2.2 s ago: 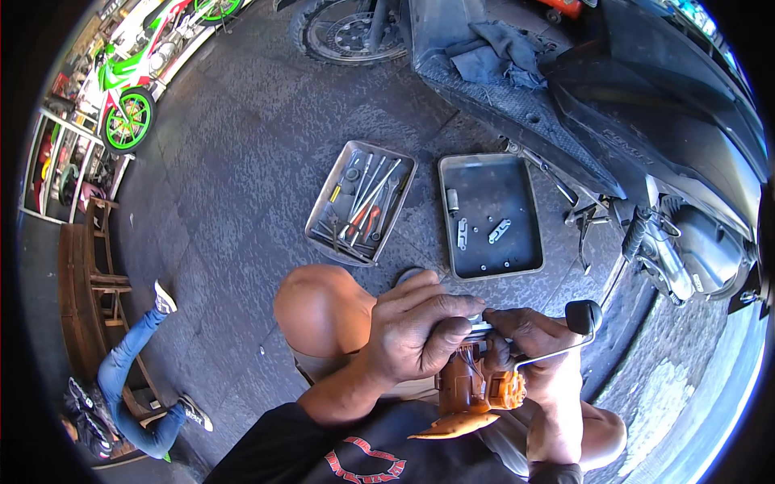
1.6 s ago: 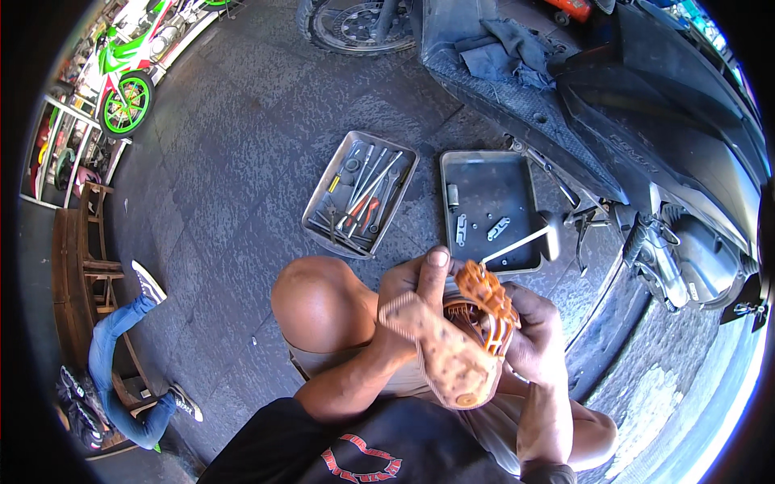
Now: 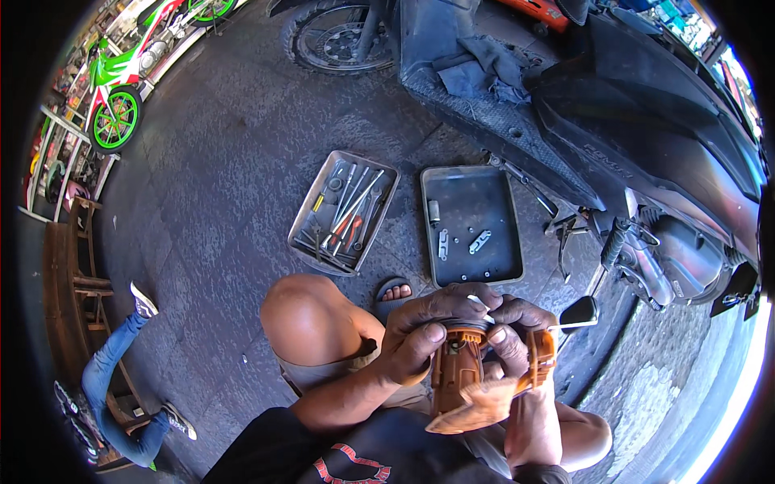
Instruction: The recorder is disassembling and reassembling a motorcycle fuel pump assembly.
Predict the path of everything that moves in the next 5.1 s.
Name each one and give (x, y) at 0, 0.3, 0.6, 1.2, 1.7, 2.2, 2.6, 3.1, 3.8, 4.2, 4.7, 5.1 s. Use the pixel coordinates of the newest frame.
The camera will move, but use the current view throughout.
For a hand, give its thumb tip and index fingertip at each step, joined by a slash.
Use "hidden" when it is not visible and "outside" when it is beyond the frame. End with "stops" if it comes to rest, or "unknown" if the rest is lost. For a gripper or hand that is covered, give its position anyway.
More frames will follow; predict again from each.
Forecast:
orange fuel pump assembly with white cap and float arm: (463, 370) (463, 366) (443, 308) (438, 293) (470, 275) (479, 280) (492, 292) (491, 336) (499, 315) (508, 300) hidden hidden
left hand: (431, 328)/(479, 308) (449, 334)/(483, 322) (433, 308)/(452, 275) (425, 263)/(461, 268) (409, 268)/(470, 283) (458, 308)/(457, 287) (468, 312)/(467, 294) (476, 357)/(475, 321) (493, 332)/(494, 316) (527, 331)/(521, 326) unknown
right hand: (485, 333)/(486, 327) (475, 334)/(489, 336) (494, 292)/(479, 304) (469, 338)/(473, 302) (492, 312)/(497, 287) (488, 316)/(500, 283) (488, 324)/(506, 293) (491, 362)/(496, 322) (488, 346)/(491, 323) (517, 332)/(510, 320) unknown

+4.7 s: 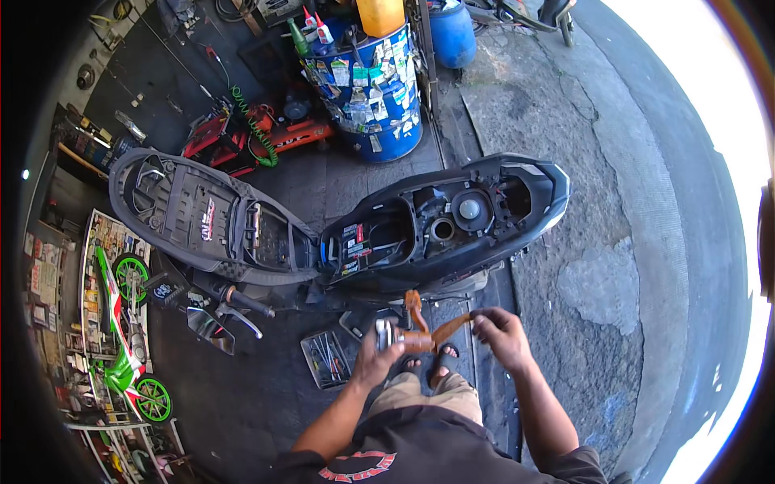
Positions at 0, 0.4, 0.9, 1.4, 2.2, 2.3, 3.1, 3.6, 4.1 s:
orange fuel pump assembly with white cap and float arm: (414, 340) (412, 292) (418, 252) (415, 188) (404, 159) (402, 156) (432, 155) (417, 150) (433, 126)
left hand: (401, 344)/(397, 325) (396, 290)/(399, 282) (398, 245)/(413, 241) (388, 195)/(415, 186) (383, 159)/(403, 143) (384, 152)/(406, 136) (402, 138)/(409, 127) (432, 152)/(412, 132) (411, 115)/(425, 110)
right hand: (475, 321)/(469, 317) (481, 296)/(479, 287) (463, 244)/(453, 248) (435, 210)/(435, 209) (420, 162)/(426, 167) (420, 165)/(425, 165) (463, 127)/(471, 129) (457, 134)/(466, 133) (460, 125)/(465, 128)

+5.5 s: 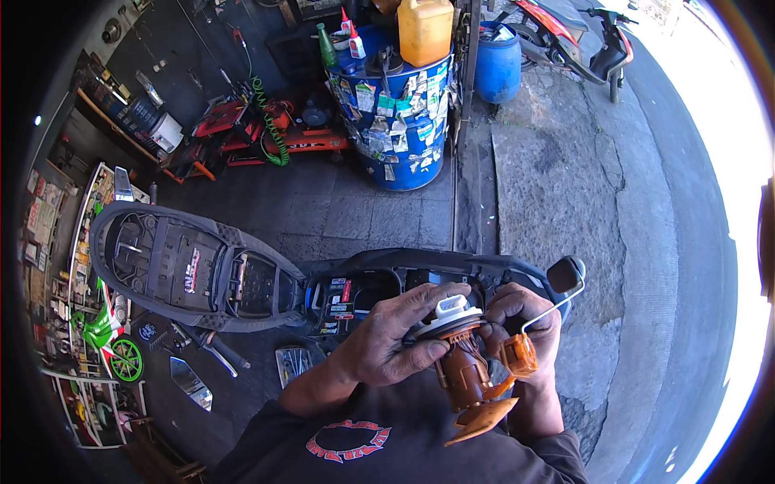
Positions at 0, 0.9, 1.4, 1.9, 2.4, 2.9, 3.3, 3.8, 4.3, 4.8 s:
orange fuel pump assembly with white cap and float arm: (464, 363) (411, 331) (468, 356) (481, 314) (470, 295) (453, 291) (446, 277) (440, 330) (437, 353) (441, 344)
left hand: (448, 354)/(460, 287) (393, 301)/(441, 269) (443, 334)/(457, 276) (431, 299)/(454, 265) (422, 290)/(449, 271) (412, 295)/(441, 273) (410, 284)/(438, 277) (427, 348)/(428, 326) (436, 364)/(438, 348) (425, 357)/(433, 351)
right hand: (474, 333)/(493, 325) (459, 327)/(467, 318) (477, 325)/(474, 296) (472, 315)/(474, 278) (480, 303)/(472, 289) (477, 306)/(470, 288) (443, 339)/(458, 299) (458, 354)/(469, 338) (436, 381)/(450, 341) (436, 358)/(452, 343)

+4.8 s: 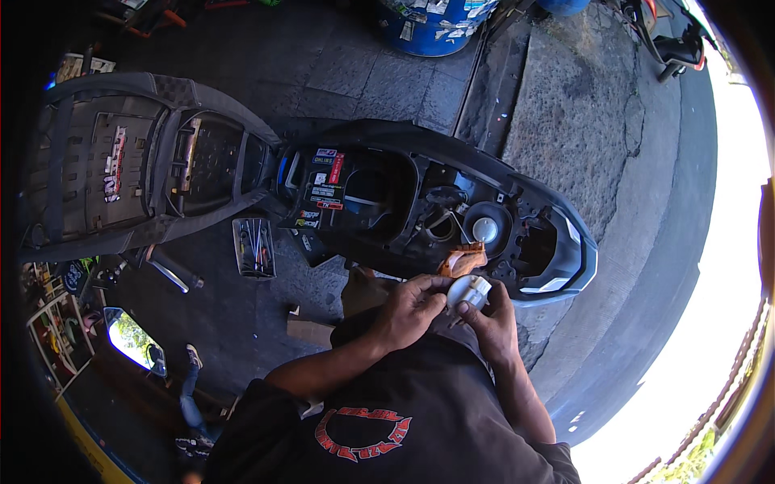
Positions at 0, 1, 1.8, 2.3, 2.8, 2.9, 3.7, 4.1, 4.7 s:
orange fuel pump assembly with white cap and float arm: (465, 281) (442, 275) (423, 264) (411, 251) (410, 248) (412, 247) (420, 235) (422, 233) (426, 227)
left hand: (442, 294)/(451, 284) (405, 255)/(421, 257) (387, 239)/(404, 242) (399, 230)/(391, 226) (405, 235)/(399, 231) (405, 234)/(397, 233) (427, 209)/(394, 215) (436, 202)/(400, 209) (441, 210)/(409, 202)
right hand: (461, 304)/(475, 280) (491, 293)/(497, 272) (435, 270)/(437, 261) (426, 262)/(433, 232) (424, 253)/(429, 238) (426, 250)/(430, 239) (435, 248)/(462, 228) (419, 255)/(458, 228) (412, 257)/(448, 227)

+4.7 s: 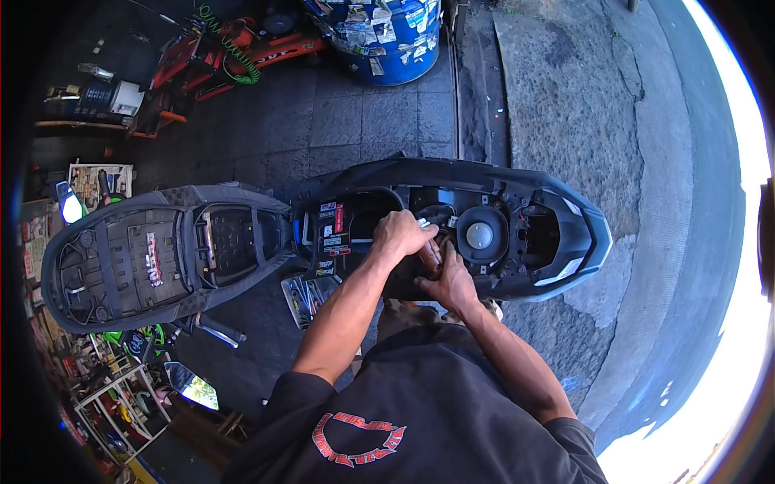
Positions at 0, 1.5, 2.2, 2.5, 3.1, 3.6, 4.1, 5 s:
orange fuel pump assembly with white cap and float arm: (429, 248) (426, 248) (429, 247) (430, 244) (431, 245) (434, 244) (432, 241) (436, 228)
left hand: (435, 229)/(407, 230) (427, 228)/(397, 232) (435, 228)/(400, 228) (430, 223)/(399, 227) (435, 234)/(403, 220) (438, 236)/(411, 222) (438, 235)/(415, 216) (446, 234)/(424, 210)
right hand: (422, 280)/(452, 242) (423, 274)/(440, 252) (421, 270)/(434, 254) (432, 272)/(449, 253) (441, 263)/(438, 264) (439, 263)/(438, 269) (436, 268)/(449, 248) (429, 281)/(436, 276)

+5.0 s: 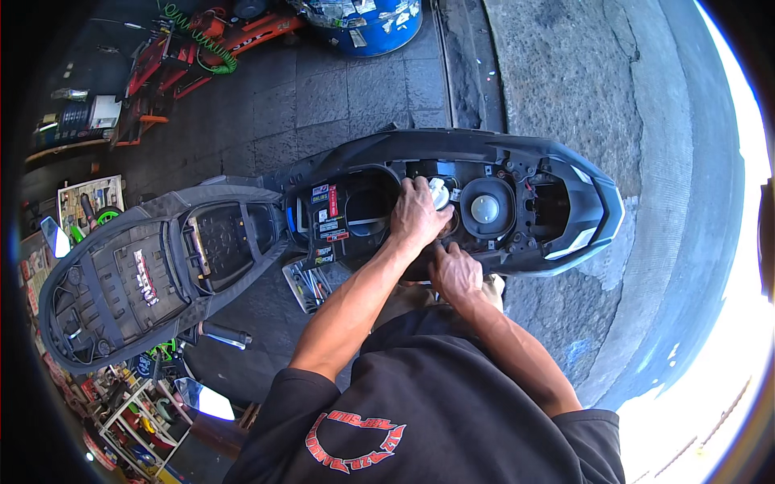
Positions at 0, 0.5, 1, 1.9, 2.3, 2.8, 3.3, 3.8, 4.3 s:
orange fuel pump assembly with white cap and float arm: (438, 202) (448, 203) (439, 220) (442, 221) (440, 219) (441, 220) (442, 218) (443, 219) (450, 217)
left hand: (450, 208)/(424, 184) (457, 214)/(434, 190) (447, 233)/(431, 197) (430, 244)/(420, 226) (429, 255)/(420, 246) (428, 236)/(422, 218) (429, 241)/(419, 229) (444, 240)/(430, 221) (454, 234)/(440, 202)
right hand: (435, 259)/(442, 252) (438, 261)/(443, 251) (460, 249)/(460, 239) (470, 239)/(474, 231) (457, 227)/(446, 213) (453, 224)/(441, 216) (451, 230)/(446, 226) (471, 218)/(461, 193) (479, 232)/(485, 191)

